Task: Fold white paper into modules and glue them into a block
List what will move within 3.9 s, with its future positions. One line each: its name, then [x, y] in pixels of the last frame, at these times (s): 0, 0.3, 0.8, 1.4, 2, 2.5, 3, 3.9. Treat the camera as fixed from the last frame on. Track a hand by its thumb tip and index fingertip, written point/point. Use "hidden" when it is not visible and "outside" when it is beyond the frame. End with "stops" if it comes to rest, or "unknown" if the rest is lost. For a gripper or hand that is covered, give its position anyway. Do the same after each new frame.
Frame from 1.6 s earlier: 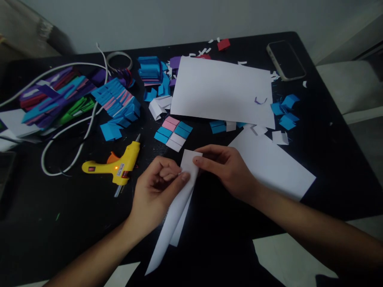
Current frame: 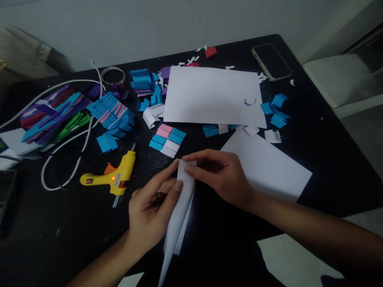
long folded white paper strip: [178, 215] [180, 215] [181, 217] [190, 230] [196, 225] [201, 215] [211, 216] [203, 201]
left hand: [180, 187]/[177, 161] [180, 186]/[178, 161] [182, 187]/[180, 162] [177, 176]/[177, 188] [178, 175]/[175, 185] [171, 170]/[169, 178] [170, 171]/[170, 178] [128, 242]/[131, 243]
right hand: [185, 169]/[182, 159] [184, 171]/[182, 160] [184, 171]/[182, 160] [181, 181]/[178, 172] [184, 171]/[181, 161] [177, 185]/[180, 182] [178, 183]/[179, 184] [193, 219]/[194, 213]

